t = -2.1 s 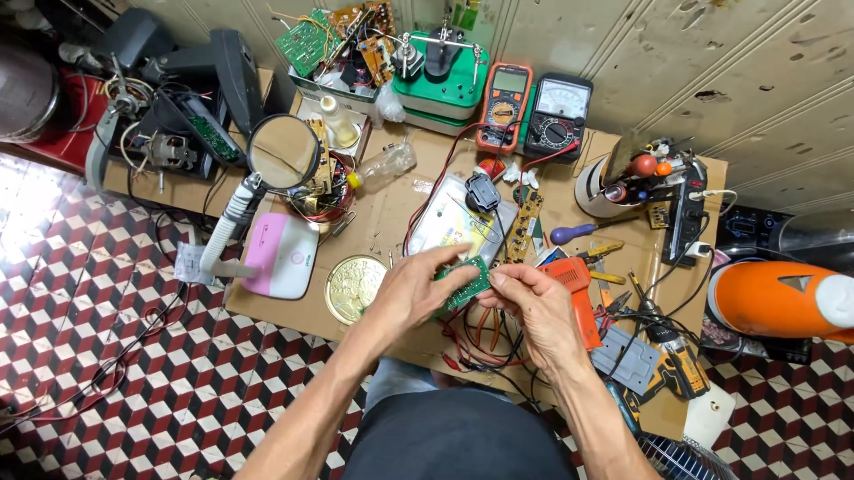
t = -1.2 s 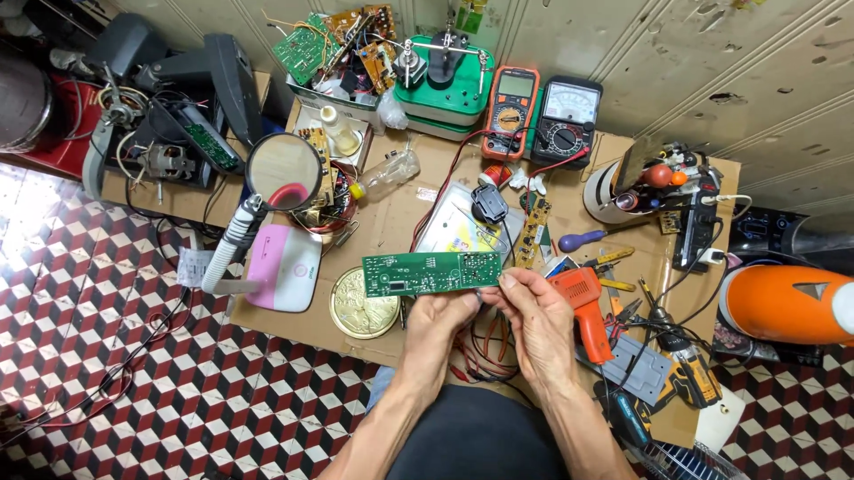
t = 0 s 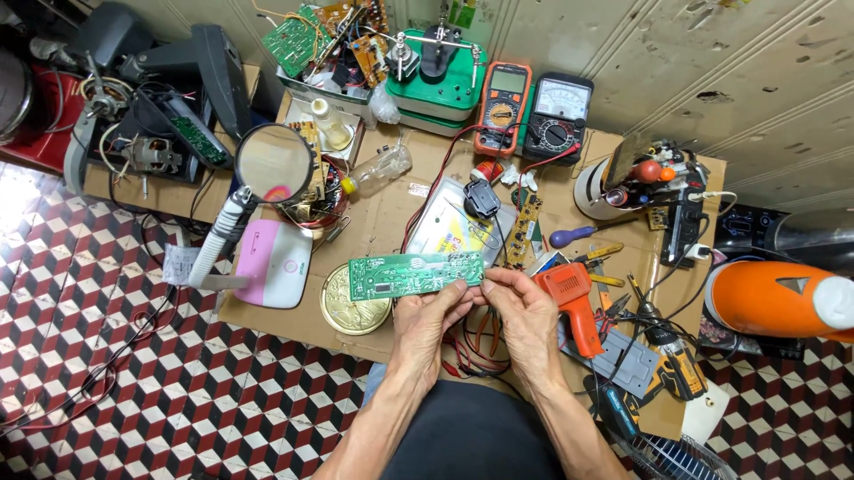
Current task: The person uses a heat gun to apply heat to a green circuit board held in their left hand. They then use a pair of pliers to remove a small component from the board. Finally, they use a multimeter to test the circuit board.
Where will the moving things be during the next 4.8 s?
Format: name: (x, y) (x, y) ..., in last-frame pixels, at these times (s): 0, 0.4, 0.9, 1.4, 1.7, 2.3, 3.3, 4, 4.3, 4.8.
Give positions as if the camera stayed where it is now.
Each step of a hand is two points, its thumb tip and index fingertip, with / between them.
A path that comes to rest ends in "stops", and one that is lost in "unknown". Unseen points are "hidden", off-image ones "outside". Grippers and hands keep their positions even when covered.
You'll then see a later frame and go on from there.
long green circuit board: (416, 275) (383, 272) (362, 277) (368, 272) (367, 279) (372, 255) (377, 283) (373, 303) (375, 298) (374, 311)
green utility knife: (540, 249) (540, 249) (540, 249) (540, 249) (535, 234) (525, 206) (620, 312) (474, 354) (472, 351) (447, 338)
left hand: (459, 283)/(465, 277) (431, 277)/(429, 272) (409, 277)/(405, 268) (412, 276)/(410, 269) (409, 285)/(407, 277) (415, 260)/(416, 259) (414, 284)/(420, 283) (417, 301)/(420, 296) (414, 297)/(417, 296) (407, 305)/(408, 303)
right hand: (489, 286)/(484, 272) (485, 342)/(483, 333) (632, 296)/(623, 292) (575, 238)/(571, 230) (536, 205)/(542, 201) (522, 211)/(531, 196) (615, 325)/(598, 297) (455, 331)/(455, 300) (459, 316)/(449, 314) (437, 318)/(435, 307)

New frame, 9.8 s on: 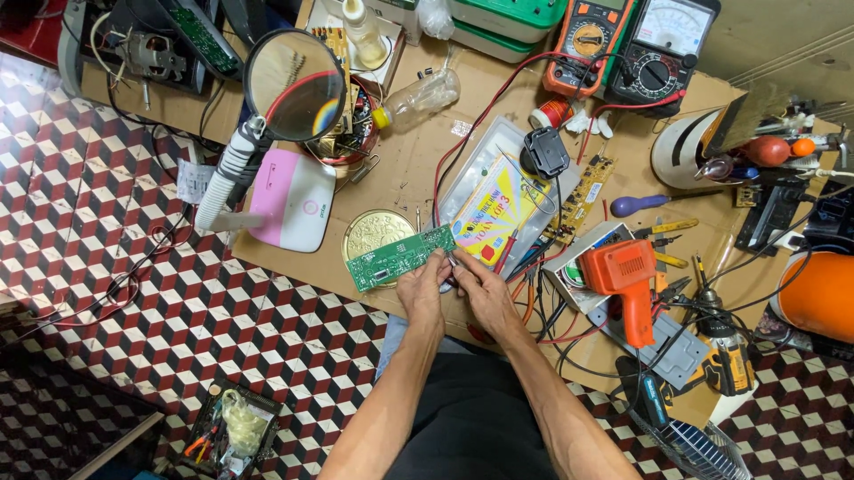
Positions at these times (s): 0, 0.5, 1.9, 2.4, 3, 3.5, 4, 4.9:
green utility knife: (468, 277) (468, 278) (472, 279) (472, 276) (509, 311) (514, 311) (513, 308) (521, 313)
left hand: (439, 252)/(441, 252) (439, 251)/(440, 251) (440, 252)/(441, 254) (440, 251)/(440, 253) (455, 262)/(463, 250) (460, 265)/(470, 252) (458, 262)/(467, 249) (466, 265)/(473, 253)
right hand: (458, 270)/(453, 253) (458, 270)/(454, 253) (460, 273)/(459, 245) (460, 274)/(458, 246) (481, 315)/(495, 249) (487, 315)/(499, 247) (485, 309)/(496, 247) (496, 316)/(510, 254)

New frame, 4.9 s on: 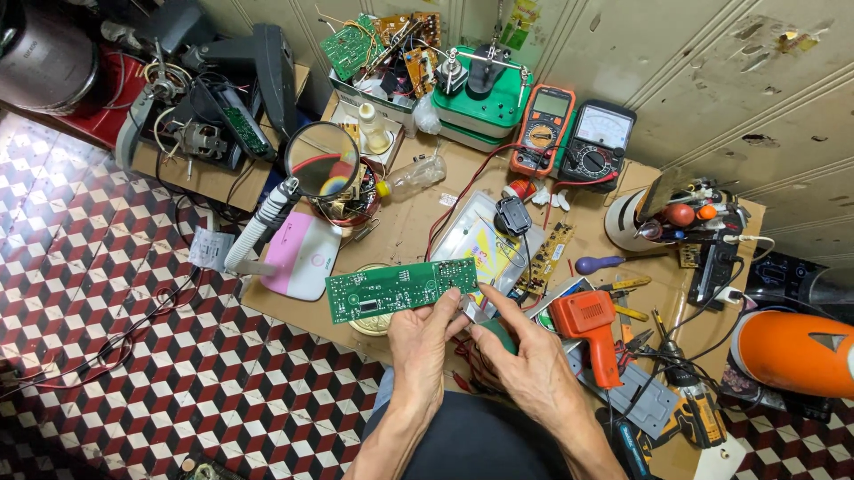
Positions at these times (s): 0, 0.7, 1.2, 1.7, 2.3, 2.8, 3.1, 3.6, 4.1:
long green circuit board: (402, 289) (412, 295) (418, 292) stops
green utility knife: (498, 333) (509, 338) stops
left hand: (453, 291)/(459, 284) (463, 300)/(468, 293) stops
right hand: (478, 333)/(488, 288) (485, 335)/(490, 279) (498, 345)/(504, 287) (493, 345)/(498, 286) (495, 344)/(502, 299) stops

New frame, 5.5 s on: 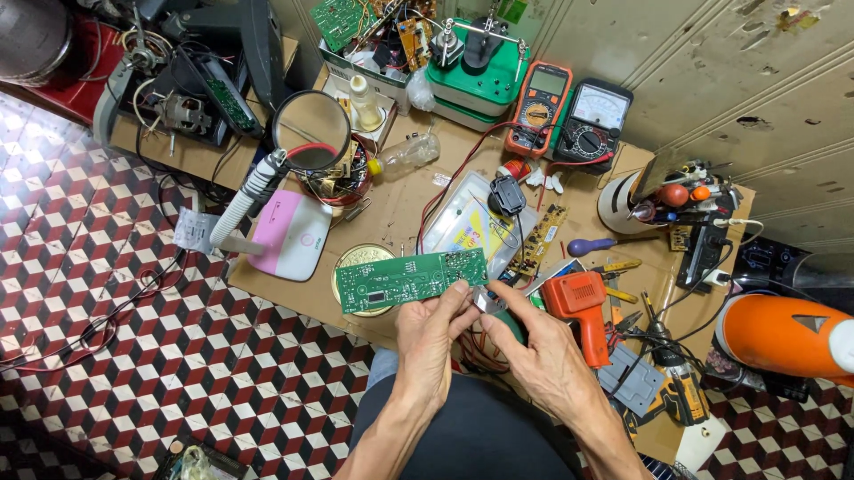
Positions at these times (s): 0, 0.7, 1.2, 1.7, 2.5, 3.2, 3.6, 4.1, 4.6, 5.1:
long green circuit board: (411, 280) (409, 281) (412, 278) (410, 281) (406, 284) (417, 283) (420, 283) (417, 286) (419, 272) (385, 306)
green utility knife: (507, 323) (508, 323) (507, 324) (505, 325) (503, 327) (515, 329) (516, 326) (526, 333) (527, 296) (496, 294)
left hand: (461, 286)/(469, 277) (460, 285)/(468, 281) (460, 285)/(470, 280) (459, 288)/(469, 282) (456, 289)/(465, 288) (467, 295)/(475, 292) (469, 297)/(476, 296) (467, 291)/(468, 284) (469, 346)/(464, 320) (433, 287)/(449, 276)
right hand: (488, 322)/(495, 283) (488, 321)/(495, 277) (490, 324)/(494, 283) (485, 324)/(492, 284) (481, 326)/(505, 276) (487, 330)/(497, 259) (489, 326)/(498, 260) (501, 289)/(499, 285) (494, 256)/(495, 257) (453, 261)/(455, 263)

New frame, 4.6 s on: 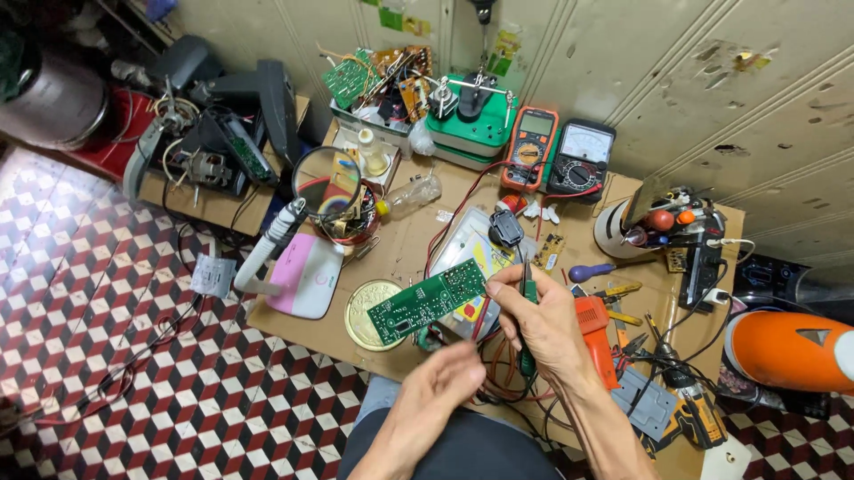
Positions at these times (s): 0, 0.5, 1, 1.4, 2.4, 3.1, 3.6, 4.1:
long green circuit board: (427, 301) (397, 335) (392, 328) (387, 335) stops
green utility knife: (528, 320) (499, 318) (457, 370) (459, 378) (461, 383) stops
left hand: (477, 370)/(471, 347) (441, 314)/(455, 304) (428, 297)/(442, 294) (427, 299)/(442, 283) (430, 307)/(444, 284) (434, 312)/(449, 292) stops
right hand: (496, 284)/(496, 284) (457, 289)/(460, 291) (463, 315)/(454, 295) (456, 317)/(440, 310) (448, 320)/(436, 315) (452, 324)/(434, 330) (450, 322)/(432, 328) (447, 321)/(431, 336)

